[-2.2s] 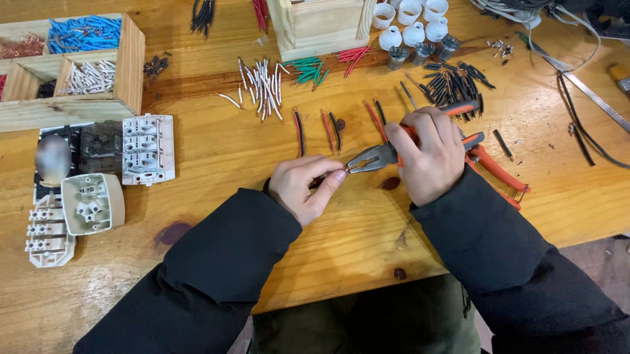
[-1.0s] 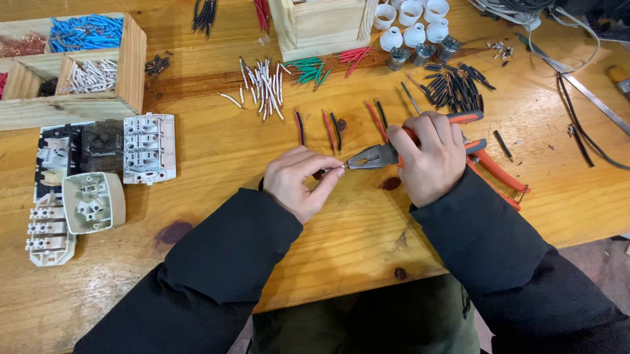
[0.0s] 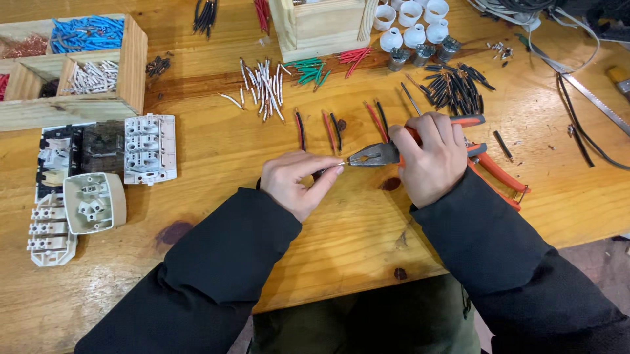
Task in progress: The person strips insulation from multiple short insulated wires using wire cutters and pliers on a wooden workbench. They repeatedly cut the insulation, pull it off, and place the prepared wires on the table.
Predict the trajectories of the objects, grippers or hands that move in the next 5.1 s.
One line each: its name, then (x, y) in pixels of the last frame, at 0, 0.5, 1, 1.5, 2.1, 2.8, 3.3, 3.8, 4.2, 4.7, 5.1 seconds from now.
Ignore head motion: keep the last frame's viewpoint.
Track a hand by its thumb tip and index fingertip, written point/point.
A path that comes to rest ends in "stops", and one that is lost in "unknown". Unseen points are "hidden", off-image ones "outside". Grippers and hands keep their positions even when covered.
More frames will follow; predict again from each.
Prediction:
orange and grey handled pliers: (409, 148) (410, 144) (409, 146) (408, 150) (409, 150) (412, 150) (427, 149) (402, 168) (402, 170) stops
short black insulated wire: (325, 170) (320, 170) (323, 174) (324, 173) (325, 173) (324, 175) (330, 177) (340, 192) (341, 196) (340, 196) (340, 203)
left hand: (338, 164)/(344, 161) (332, 161)/(339, 160) (341, 167)/(344, 165) (337, 164)/(341, 164) (339, 166)/(345, 167) (336, 167)/(341, 164) (347, 172)/(352, 167) (361, 189)/(353, 185) (360, 190)/(351, 189) (355, 190)/(350, 189) (368, 199)/(370, 175)
right hand: (413, 132)/(396, 135) (416, 126)/(398, 131) (416, 123)/(394, 127) (413, 132)/(394, 135) (409, 132)/(394, 137) (419, 133)/(397, 138) (415, 125)/(406, 119) (373, 166)/(375, 141) (377, 162)/(374, 146) (378, 159)/(373, 151) (367, 184)/(376, 148)

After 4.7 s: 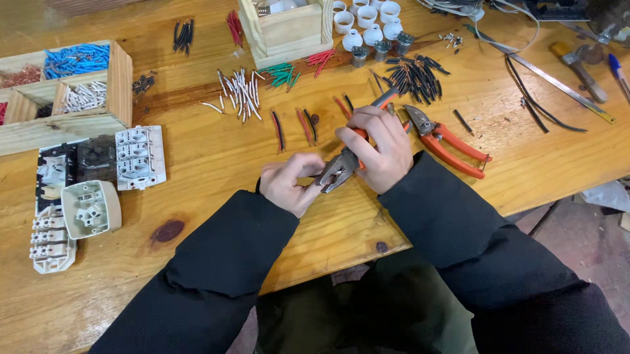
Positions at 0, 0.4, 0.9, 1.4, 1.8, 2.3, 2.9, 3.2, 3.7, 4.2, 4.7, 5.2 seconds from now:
orange and grey handled pliers: (362, 146) (362, 147) (348, 149) (341, 147) (342, 142) (345, 144) (346, 144) (348, 143) (361, 145) (359, 149) (361, 147) (449, 104)
short black insulated wire: (314, 177) (313, 180) (298, 172) (289, 160) (292, 153) (290, 160) (287, 162) (286, 163) (303, 180) (300, 187) (301, 182) (315, 178)
left hand: (328, 170)/(322, 169) (338, 175)/(335, 151) (330, 169)/(323, 141) (317, 153)/(310, 126) (309, 146)/(308, 129) (303, 148)/(312, 149) (300, 148)/(304, 140) (302, 150)/(301, 149) (321, 168)/(324, 162) (324, 170)/(320, 170) (319, 168)/(322, 163) (330, 168)/(331, 162)
right hand: (341, 136)/(337, 131) (334, 160)/(340, 129) (339, 147)/(341, 128) (345, 162)/(341, 126) (345, 161)/(350, 128) (345, 157)/(357, 128) (347, 153)/(357, 126) (355, 152)/(357, 122) (361, 130)/(357, 112) (354, 130)/(350, 117) (353, 134)/(357, 121) (454, 107)/(459, 85)

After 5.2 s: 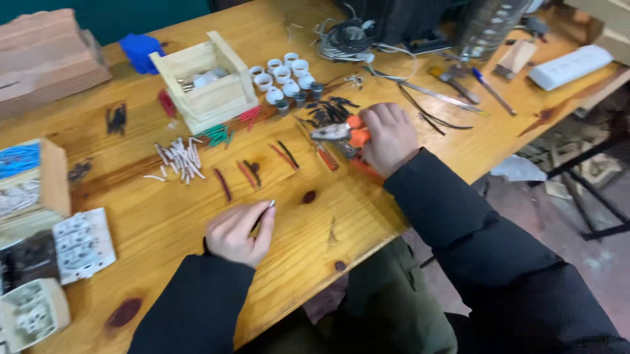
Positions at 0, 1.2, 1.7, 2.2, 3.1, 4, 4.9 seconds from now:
orange and grey handled pliers: (360, 132) (412, 137) stops
orange handled wire cutters: (359, 160) (359, 160) (367, 162) (299, 174) (272, 208) stops
short black insulated wire: (260, 219) (260, 216) (257, 209) (255, 208) (233, 212) stops
left hand: (271, 207)/(271, 202) (271, 205)/(272, 202) (265, 204)/(267, 202) (261, 202)/(263, 202) (248, 198)/(243, 195) stops
right hand: (365, 133)/(362, 116) (414, 134)/(411, 122) (375, 180)/(370, 150) (300, 206)/(304, 144) (271, 209)/(263, 186) (275, 207)/(265, 186) (278, 208)/(268, 185)

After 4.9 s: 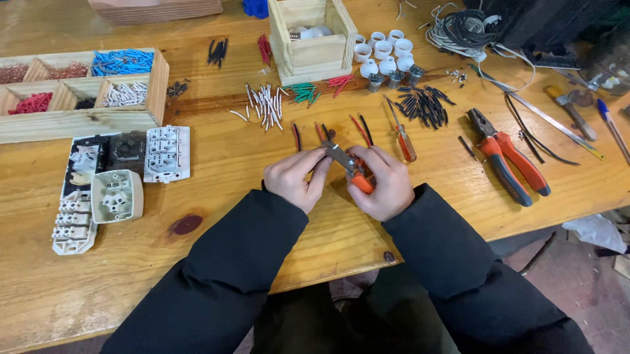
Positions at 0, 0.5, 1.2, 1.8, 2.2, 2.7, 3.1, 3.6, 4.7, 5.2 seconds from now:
orange handled wire cutters: (359, 173) (359, 176) (363, 184) (364, 186) (364, 192) (362, 179) (367, 196) (364, 179) (367, 181) (369, 181)
short black insulated wire: (314, 168) (315, 168) (316, 180) (316, 179) (319, 187) (319, 166) (323, 190) (323, 166) (319, 173) (321, 173)
left hand: (328, 155)/(331, 153) (328, 157)/(335, 157) (336, 184)/(334, 177) (325, 177)/(333, 184) (336, 194)/(341, 207) (325, 166)/(323, 161) (329, 192)/(330, 214) (328, 164)/(330, 160) (331, 170)/(338, 169) (331, 170)/(341, 180)
right hand: (350, 177)/(349, 151) (349, 181)/(347, 156) (351, 183)/(346, 163) (352, 184)/(346, 164) (349, 193)/(342, 170) (353, 177)/(349, 159) (348, 192)/(341, 173) (352, 177)/(351, 159) (355, 177)/(347, 158) (351, 181)/(346, 159)

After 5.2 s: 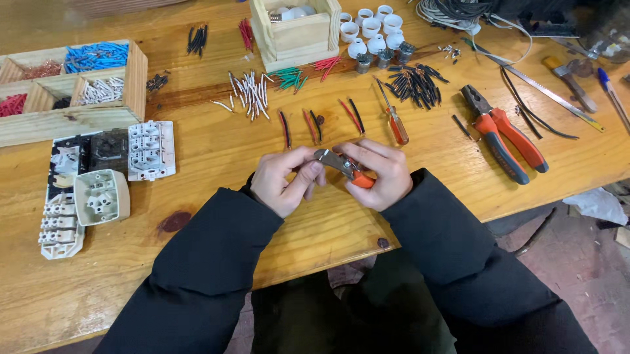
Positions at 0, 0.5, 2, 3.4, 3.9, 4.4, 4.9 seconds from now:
orange handled wire cutters: (356, 171) (361, 169) (422, 132) (450, 156) stops
short black insulated wire: (307, 165) (308, 168) (328, 176) (333, 188) (330, 185) (329, 182) (331, 177)
left hand: (318, 161)/(328, 171) (321, 165)/(332, 164) (337, 166)/(345, 165) (347, 187)/(347, 197) (348, 183)/(349, 189) (348, 180)/(348, 182) (346, 178)/(346, 177)
right hand: (340, 172)/(333, 149) (345, 171)/(335, 146) (402, 144)/(425, 117) (359, 189)/(355, 187) (358, 189)/(355, 187) (357, 184)/(355, 184) (352, 182)/(352, 181)

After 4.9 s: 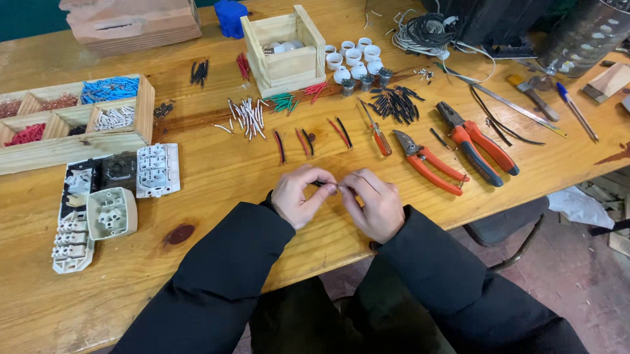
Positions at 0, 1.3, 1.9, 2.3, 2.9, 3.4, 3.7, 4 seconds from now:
short black insulated wire: (321, 184) (320, 186) (316, 187) (318, 187) (303, 172) (280, 163) (286, 165) (287, 168)
left hand: (334, 184)/(334, 184) (333, 183)/(334, 186) (332, 182)/(333, 188) (333, 183)/(333, 184) (324, 172)/(322, 170) (298, 152)/(298, 155) (306, 160)/(303, 160) (306, 162)/(305, 162)
right hand: (340, 187)/(340, 186) (341, 189)/(341, 189) (344, 186)/(342, 186) (343, 186)/(343, 188) (350, 182)/(349, 185) (293, 214)/(297, 209) (301, 210)/(303, 210) (306, 209)/(307, 210)

